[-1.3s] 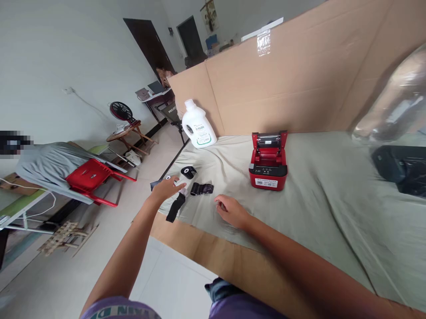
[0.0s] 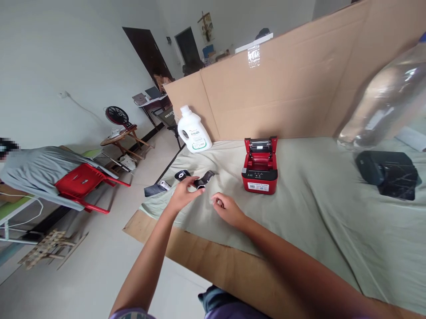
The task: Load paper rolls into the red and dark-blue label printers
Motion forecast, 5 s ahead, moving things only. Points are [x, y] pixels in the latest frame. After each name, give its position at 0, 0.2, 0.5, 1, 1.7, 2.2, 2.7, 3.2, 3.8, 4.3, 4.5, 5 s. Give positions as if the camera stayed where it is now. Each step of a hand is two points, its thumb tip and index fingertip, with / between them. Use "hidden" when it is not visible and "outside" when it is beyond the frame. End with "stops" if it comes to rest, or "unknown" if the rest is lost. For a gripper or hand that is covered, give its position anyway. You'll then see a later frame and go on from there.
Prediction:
dark patterned paper roll: [202, 182] [211, 171] [248, 159] [257, 150] [254, 169] [258, 168] hidden hidden hidden hidden hidden hidden
black paper roll with white core: [182, 175] [182, 175] [182, 175] [182, 175] [182, 175] [182, 175] [182, 175] [182, 175] [182, 175] [183, 174] [183, 176] [168, 188]
left hand: [203, 189]/[200, 178] [213, 183]/[206, 164] [237, 165]/[249, 150] [257, 159]/[255, 154] [247, 171]/[254, 164] [254, 180]/[260, 176] [254, 179]/[257, 177] [245, 167]/[247, 161] [221, 160]/[218, 157] [186, 177]/[183, 171] [183, 178]/[181, 174] [173, 188]/[171, 180]
right hand: [214, 204]/[210, 203] [230, 180]/[228, 182] [266, 147]/[261, 151] [262, 159]/[259, 158] [263, 164]/[261, 162] [275, 148]/[274, 148] [274, 164]/[273, 154] [276, 165]/[273, 154] [274, 166]/[274, 155] stops

